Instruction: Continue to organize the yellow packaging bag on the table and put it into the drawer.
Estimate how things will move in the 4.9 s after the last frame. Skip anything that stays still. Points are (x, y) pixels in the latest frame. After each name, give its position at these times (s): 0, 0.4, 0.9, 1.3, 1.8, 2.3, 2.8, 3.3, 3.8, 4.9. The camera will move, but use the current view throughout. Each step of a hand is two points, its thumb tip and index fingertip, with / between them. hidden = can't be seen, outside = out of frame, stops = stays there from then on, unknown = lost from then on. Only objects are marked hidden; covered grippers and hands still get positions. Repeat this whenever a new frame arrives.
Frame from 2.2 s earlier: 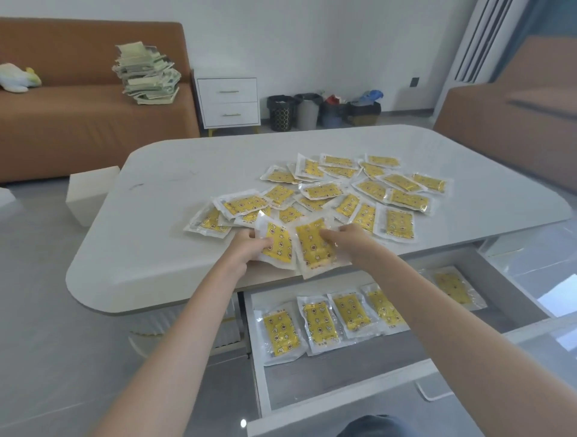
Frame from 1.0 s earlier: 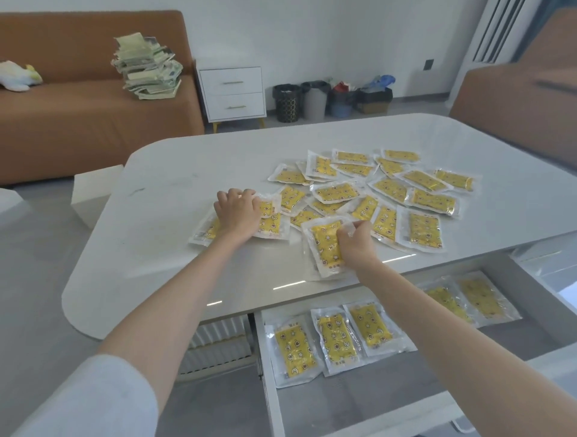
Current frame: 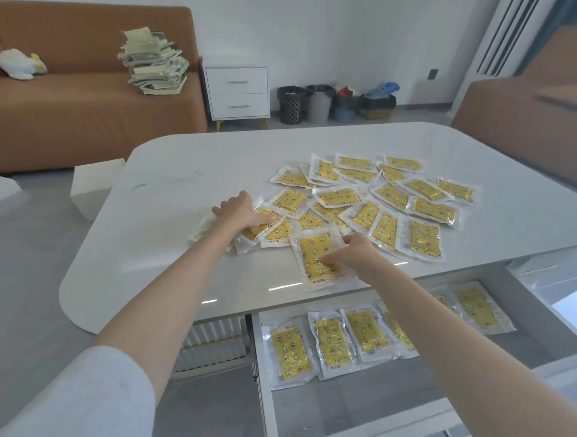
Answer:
yellow packet stack: (318, 257) (324, 255) (341, 246) (336, 251) (372, 279) (367, 349) (335, 336) (332, 339) (332, 342) (340, 335)
yellow packet: (259, 223) (270, 225) (299, 231) (305, 233) (323, 265) (312, 353) (296, 347) (301, 351) (301, 351) (298, 343)
left hand: (276, 217)/(246, 202) (283, 215)/(263, 212) (303, 223)/(278, 208) (309, 234)/(284, 214) (324, 264)/(316, 257) (308, 354)/(309, 346) (280, 343)/(282, 323) (313, 386)/(305, 335) (303, 383)/(306, 330) (321, 244)/(314, 217)
right hand: (320, 259)/(342, 241) (321, 259)/(337, 241) (344, 251)/(355, 228) (344, 249)/(356, 232) (373, 282)/(384, 259) (371, 348)/(373, 337) (344, 328)/(349, 312) (345, 331)/(351, 311) (349, 371)/(318, 326) (412, 242)/(392, 240)

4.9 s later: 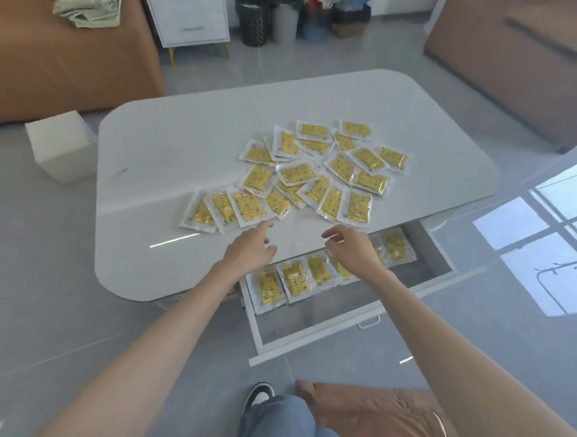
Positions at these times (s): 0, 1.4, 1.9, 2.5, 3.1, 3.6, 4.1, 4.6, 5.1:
yellow packet bunch: (288, 143) (288, 143) (288, 143) (286, 145) (286, 137) (288, 121) (277, 141) (262, 185) (268, 202)
yellow packet: (313, 131) (313, 131) (313, 131) (306, 130) (307, 131) (310, 121) (316, 142) (292, 190) (290, 203)
left hand: (277, 244)/(273, 220) (290, 115)/(280, 113) (291, 137)/(277, 128) (291, 145)/(263, 148) (291, 139)/(275, 139) (294, 124)/(279, 125) (286, 143)/(261, 152) (261, 188)/(246, 193) (263, 205)/(256, 203)
right hand: (332, 239)/(322, 235) (349, 98)/(342, 95) (320, 128)/(314, 118) (306, 138)/(311, 127) (302, 138)/(314, 128) (310, 120)/(315, 120) (313, 132)/(321, 128) (293, 184)/(295, 177) (292, 197)/(291, 191)

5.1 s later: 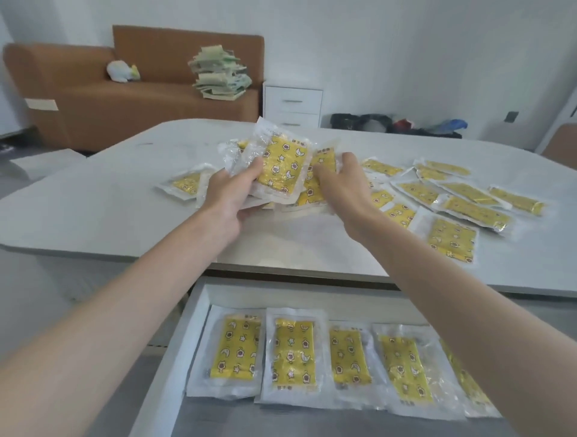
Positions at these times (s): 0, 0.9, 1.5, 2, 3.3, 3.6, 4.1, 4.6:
yellow packet bunch: (280, 164) (374, 278) (404, 347) (356, 359) (365, 359) (367, 374) (377, 363) (377, 363)
yellow packet: (316, 178) (449, 362) (448, 383) (424, 360) (427, 336) (446, 355) (494, 373) (493, 378)
left hand: (267, 158)/(261, 163) (348, 264)/(335, 252) (383, 328)/(377, 323) (341, 342)/(333, 339) (338, 349)/(334, 338) (379, 371)/(369, 316) (431, 427)/(426, 338) (429, 420)/(431, 337)
right hand: (322, 163)/(324, 158) (427, 310)/(433, 312) (447, 356)/(434, 340) (438, 346)/(433, 330) (426, 329)/(424, 325) (443, 344)/(441, 338) (476, 351)/(501, 340) (498, 404)/(455, 344)

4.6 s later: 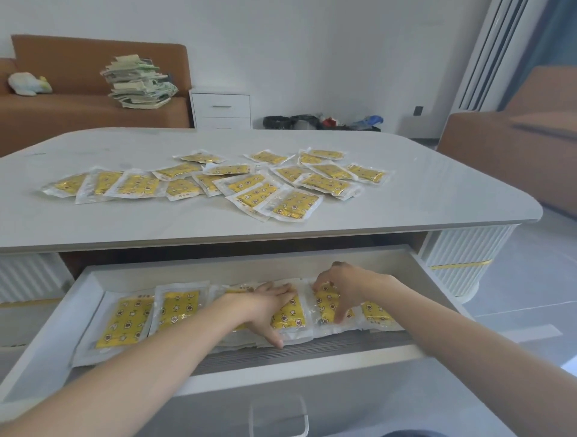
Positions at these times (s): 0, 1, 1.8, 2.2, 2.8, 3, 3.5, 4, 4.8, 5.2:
yellow packet: (182, 187) hidden (189, 200) (185, 201) (183, 202) (184, 202) (184, 206) (181, 198) (306, 301) (329, 286)
yellow packet bunch: (295, 204) (295, 204) (282, 194) (280, 204) (279, 204) (278, 201) (276, 203) (282, 204) (386, 286) (387, 289)
left hand: (284, 342)/(296, 284) (204, 198)/(210, 184) (194, 192)/(193, 202) (191, 196)/(175, 196) (196, 202)/(174, 181) (199, 206)/(176, 185) (198, 211)/(161, 187) (189, 201)/(186, 197) (306, 299)/(311, 298) (325, 283)/(328, 280)
right hand: (333, 321)/(312, 286) (253, 207)/(247, 191) (239, 200)/(249, 211) (259, 201)/(298, 183) (253, 201)/(298, 166) (249, 204)/(288, 179) (267, 199)/(284, 197) (276, 206)/(277, 205) (386, 284)/(387, 278) (387, 284)/(390, 276)

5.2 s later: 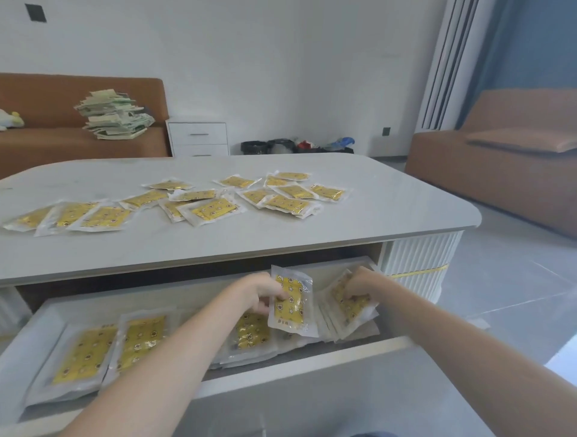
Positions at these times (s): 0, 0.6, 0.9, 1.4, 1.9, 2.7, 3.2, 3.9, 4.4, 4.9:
yellow packet: (290, 301) (284, 304) (281, 304) (268, 299) (168, 318) (83, 349) (88, 355) (79, 355) stops
left hand: (288, 298)/(291, 295) (283, 302)/(285, 300) (278, 304)/(280, 304) (265, 299)/(264, 301) (151, 316)/(157, 315) (34, 331)/(57, 303) (70, 396)/(101, 328) (94, 327)/(100, 319) (41, 222)/(42, 226) (60, 210)/(52, 193)
right hand: (347, 295)/(351, 287) (337, 329)/(320, 297) (353, 328)/(329, 298) (289, 289)/(292, 293) (194, 315)/(196, 318) (116, 340)/(125, 332) (129, 325)/(118, 320) (130, 290)/(118, 292) (133, 227)/(121, 221) (99, 223)/(103, 200)

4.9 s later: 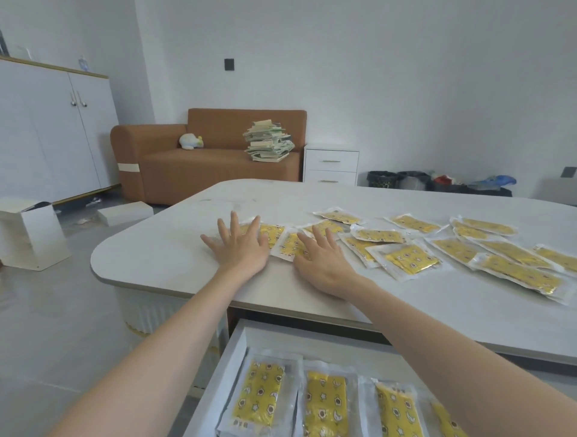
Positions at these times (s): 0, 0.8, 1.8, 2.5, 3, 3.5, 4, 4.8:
yellow packet: (268, 235) (267, 261) (274, 281) (244, 260) (258, 263) (275, 245) (306, 239) (312, 257)
yellow packet: (294, 244) (314, 290) (351, 307) (329, 247) (306, 259) (319, 279) (319, 279) hidden
left hand: (262, 233)/(256, 214) (257, 258)/(252, 252) (280, 271)/(240, 270) (216, 242)/(213, 258) (238, 248)/(228, 257) (267, 217)/(258, 223) (271, 219)/(283, 226) (277, 218)/(299, 224)
right hand: (298, 254)/(299, 229) (318, 282)/(307, 276) (328, 315)/(357, 308) (326, 236)/(350, 241) (309, 249)/(333, 245) (294, 236)/(306, 230) (322, 241)/(331, 236) (320, 241)/(342, 234)

